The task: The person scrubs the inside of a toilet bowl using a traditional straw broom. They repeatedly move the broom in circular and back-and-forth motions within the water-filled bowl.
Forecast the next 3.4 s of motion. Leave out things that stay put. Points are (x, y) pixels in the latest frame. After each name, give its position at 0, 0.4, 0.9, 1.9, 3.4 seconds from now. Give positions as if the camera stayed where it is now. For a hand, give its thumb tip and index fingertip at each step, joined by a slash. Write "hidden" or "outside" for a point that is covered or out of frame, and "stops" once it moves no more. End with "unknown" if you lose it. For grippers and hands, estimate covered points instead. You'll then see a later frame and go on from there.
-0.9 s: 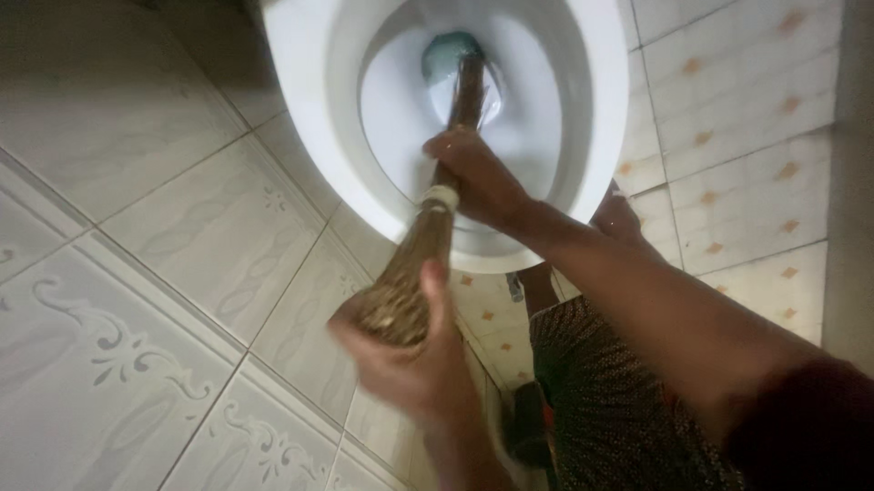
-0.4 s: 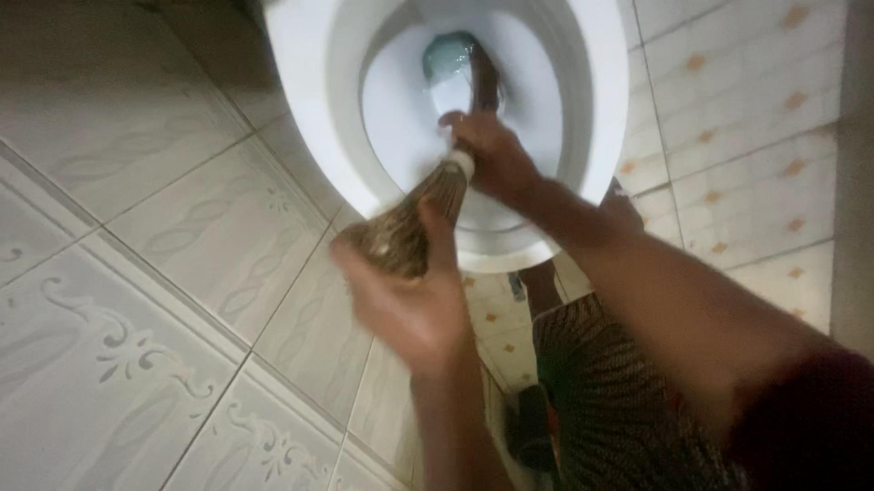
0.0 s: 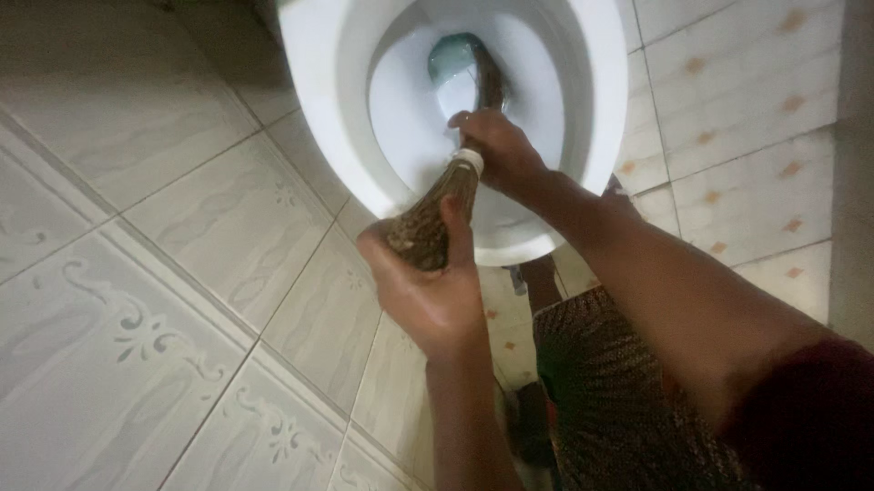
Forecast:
straw broom: (467, 162) (461, 165) (453, 180) (454, 199) (461, 192)
left hand: (446, 206)/(405, 219) (462, 224)/(414, 238) (509, 264)/(444, 236) (512, 263)/(456, 236) (511, 263)/(472, 218)
right hand: (445, 157)/(449, 129) (447, 164)/(437, 133) (483, 214)/(478, 166) (453, 173)/(454, 180) (455, 159)/(462, 158)

